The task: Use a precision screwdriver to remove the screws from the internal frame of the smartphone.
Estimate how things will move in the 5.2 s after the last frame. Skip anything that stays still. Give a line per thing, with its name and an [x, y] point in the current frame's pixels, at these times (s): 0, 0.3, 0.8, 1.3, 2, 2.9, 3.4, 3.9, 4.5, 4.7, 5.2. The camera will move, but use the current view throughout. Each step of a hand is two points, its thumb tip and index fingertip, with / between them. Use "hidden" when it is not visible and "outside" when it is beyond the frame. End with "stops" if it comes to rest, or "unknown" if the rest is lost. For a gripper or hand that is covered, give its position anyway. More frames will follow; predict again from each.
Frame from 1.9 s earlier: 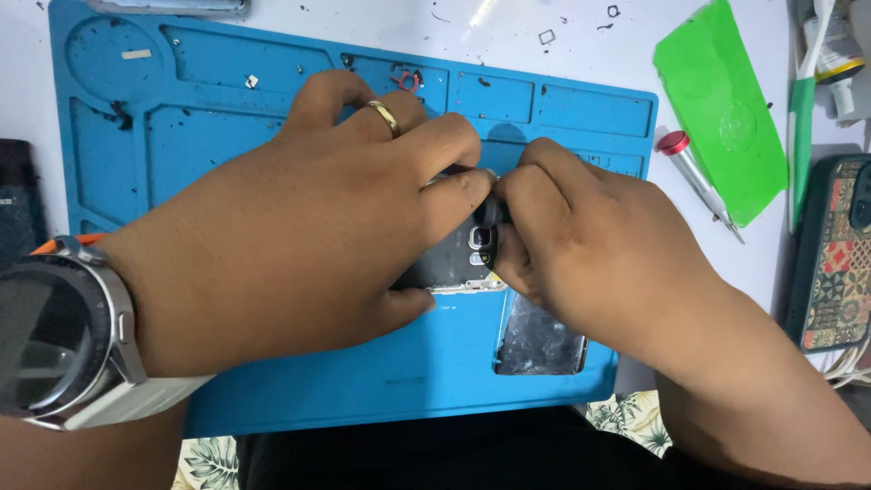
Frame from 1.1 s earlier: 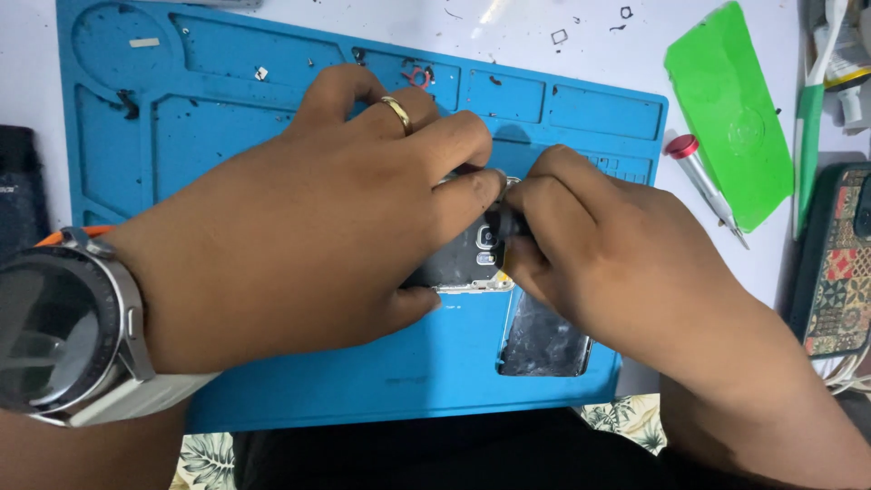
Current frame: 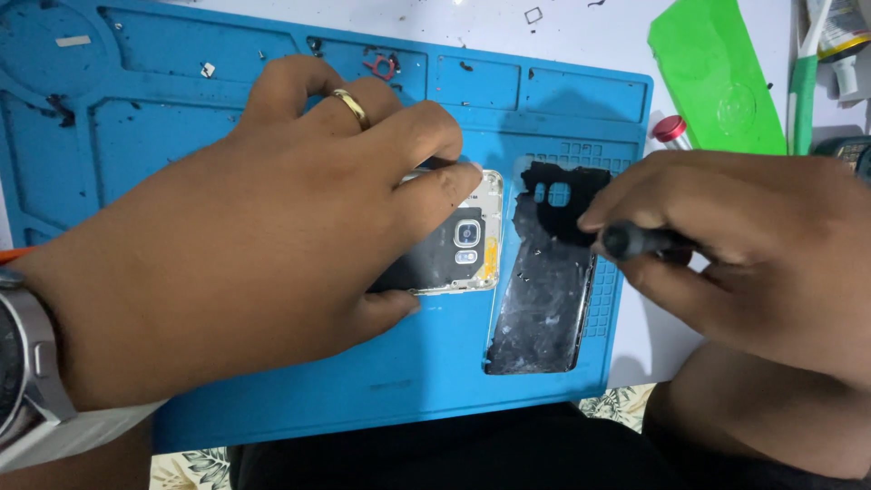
black and yellow precision screwdriver: [642, 242] [756, 158] [676, 163] [667, 175] [619, 198] [629, 170] [636, 167] stops
left hand: [401, 305]/[454, 190] [403, 306]/[438, 207] [405, 312]/[441, 199] [453, 227]/[424, 197] [424, 175]/[461, 185] [447, 210]/[482, 176] [414, 181]/[475, 190] [389, 182]/[452, 191] [399, 168]/[449, 196] [400, 175]/[431, 195] [386, 182]/[493, 181]
right hand: [612, 242]/[591, 225] [641, 199]/[651, 147] [635, 166]/[757, 10] [626, 185]/[758, 51] [525, 206]/[597, 166] [579, 193]/[714, 54] [564, 200]/[752, 27] [584, 186]/[698, 82] [574, 180]/[699, 73] [590, 180]/[723, 53] [587, 184]/[710, 30]

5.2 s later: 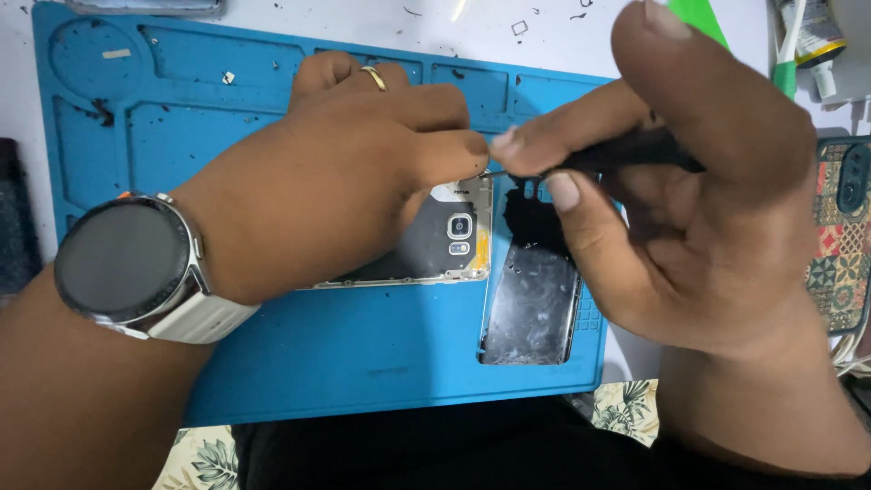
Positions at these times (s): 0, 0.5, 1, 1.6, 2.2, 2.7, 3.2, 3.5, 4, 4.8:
black and yellow precision screwdriver: [603, 158] [604, 160] [601, 163] [591, 171] [613, 157] [610, 170] [609, 167] [606, 170] [615, 160] [598, 166]
left hand: [387, 180]/[485, 178] [400, 171]/[469, 186] [416, 169]/[469, 171] [385, 159]/[434, 189] [393, 161]/[445, 190] [409, 162]/[461, 182] [421, 163]/[446, 184] [414, 168]/[447, 183] [420, 162]/[457, 178] [397, 172]/[439, 184]
right hand: [563, 174]/[646, 31] [567, 191]/[668, 36] [546, 214]/[676, 43] [561, 172]/[583, 129] [578, 186]/[717, 18] [560, 198]/[680, 37] [567, 196]/[652, 68] [576, 181]/[652, 78] [575, 174]/[700, 18] [559, 183]/[579, 116]

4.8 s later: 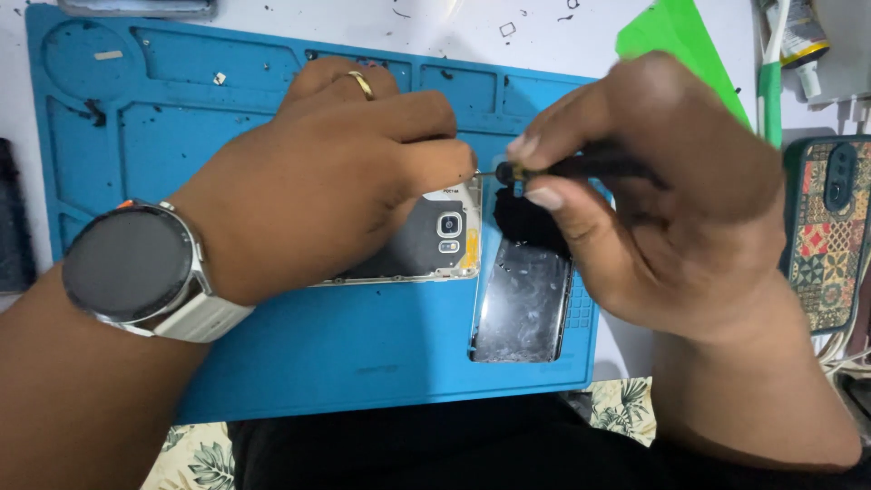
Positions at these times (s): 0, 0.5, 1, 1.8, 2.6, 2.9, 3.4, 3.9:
black and yellow precision screwdriver: [578, 166] [560, 179] [587, 160] [465, 174] [461, 165] stops
left hand: [387, 173]/[428, 185] [406, 163]/[439, 180] [384, 167]/[424, 185] [399, 167]/[409, 180] [411, 160]/[414, 173] [425, 158]/[420, 165] [436, 185]/[432, 150] [434, 180]/[429, 152]
right hand: [541, 182]/[560, 117] [535, 195]/[584, 148] [554, 177]/[671, 38] [487, 177]/[506, 173] [492, 180]/[509, 174] [495, 181]/[510, 178] [486, 177]/[505, 168] [492, 182]/[513, 170]

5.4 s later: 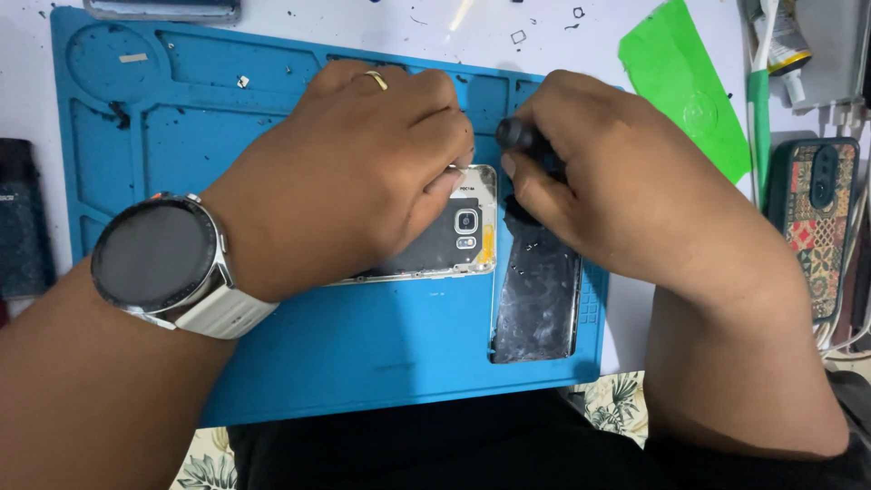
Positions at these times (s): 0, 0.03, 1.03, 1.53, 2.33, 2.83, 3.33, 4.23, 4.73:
black and yellow precision screwdriver: [528, 142] [526, 144] [535, 147] [607, 177] [631, 137] [679, 161] [605, 216] [562, 229] [546, 220]
smartphone with exposed internal frame: [408, 244] [408, 243] [403, 244] [386, 236] [400, 243] [398, 240] [382, 253] stops
left hand: [454, 176]/[447, 167] [455, 175]/[445, 167] [453, 168]/[437, 170] [437, 171]/[433, 111] [392, 307]/[406, 217] [440, 260]/[404, 210] [409, 167]/[399, 159] [406, 167]/[392, 171] [417, 192]/[417, 156]
right hand: [523, 168]/[537, 155] [522, 173]/[530, 158] [555, 183]/[551, 159] [574, 203]/[565, 185] [582, 149]/[591, 136] [687, 146]/[624, 130] [573, 227]/[546, 202] [548, 232]/[507, 213] [556, 260]/[563, 139]

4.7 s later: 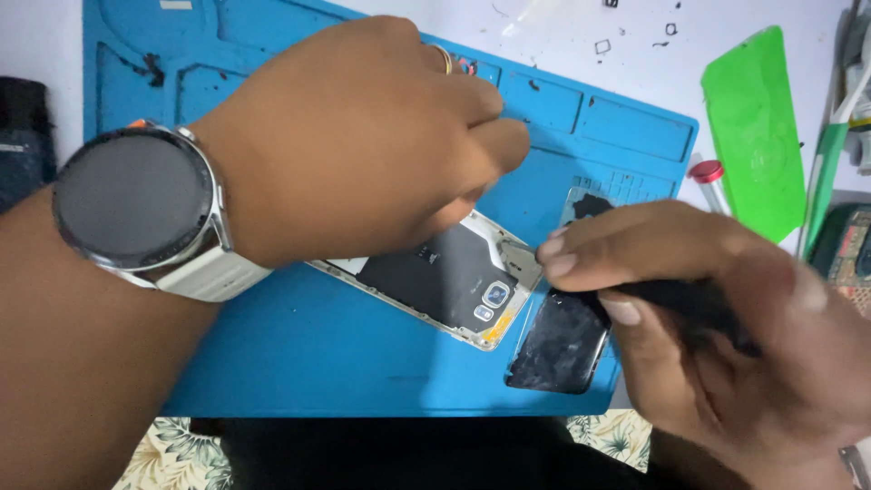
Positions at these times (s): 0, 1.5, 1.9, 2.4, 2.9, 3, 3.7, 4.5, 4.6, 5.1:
black and yellow precision screwdriver: [656, 293] [635, 316] [646, 288] [670, 271] [637, 299] [648, 279] [773, 176] [766, 170] [764, 169] [784, 185]
smartphone with exposed internal frame: [422, 256] [428, 268] [430, 266] [433, 264] [432, 268] [432, 265] [438, 245] [435, 247] [434, 248] [445, 258]
left hand: [462, 195]/[468, 157] [456, 209]/[464, 193] [446, 165]/[469, 180] [471, 181]/[456, 187] [470, 224]/[446, 228] [467, 229]/[443, 233] [460, 239]/[465, 252] [434, 207]/[463, 233] [445, 206]/[468, 230] [467, 218]/[471, 224]
right hand: [628, 316]/[775, 249] [618, 325]/[621, 251] [624, 295]/[647, 258] [659, 285]/[859, 195] [605, 318]/[668, 315] [644, 282]/[647, 250] outside/[845, 120] outside/[862, 127] outside/[854, 128] outside/[849, 123]

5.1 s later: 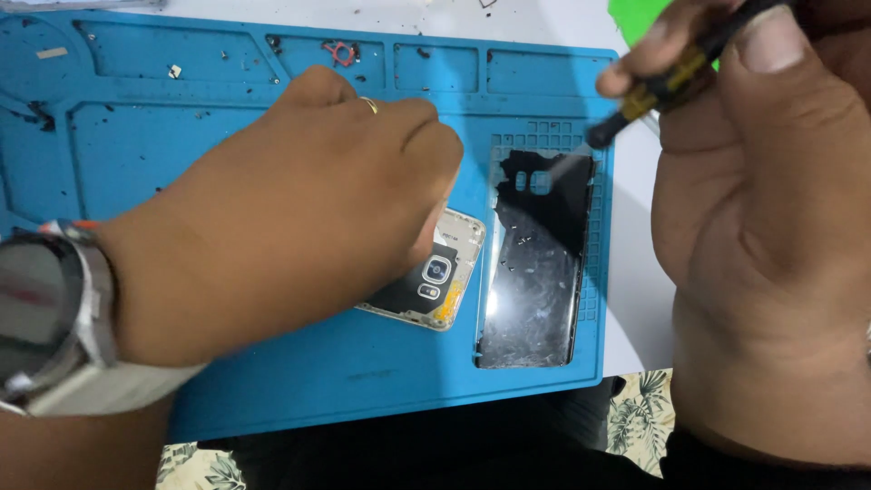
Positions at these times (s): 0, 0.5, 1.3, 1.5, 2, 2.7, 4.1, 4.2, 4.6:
black and yellow precision screwdriver: [674, 79] [575, 194] [598, 178] [593, 154] [612, 120] [573, 131] [571, 177] [557, 176] [559, 190]
smartphone with exposed internal frame: [367, 245] [342, 239] [361, 249] [366, 253] [356, 248] [377, 249] [392, 259] stops
left hand: [389, 202]/[390, 205] [462, 180]/[445, 202] [354, 328]/[382, 223] [346, 325]/[403, 261] [291, 299]/[382, 181] [324, 268]/[365, 124] [377, 195]/[393, 138] [375, 194]/[392, 135] [377, 200]/[391, 144]
right hand: [767, 38]/outside [474, 194]/[502, 154] [560, 186]/[518, 177] [546, 156]/[515, 150] [550, 171]/[567, 119] [522, 200]/[561, 144] [594, 154]/[554, 156] [596, 160]/[612, 48] [598, 184]/[615, 98]

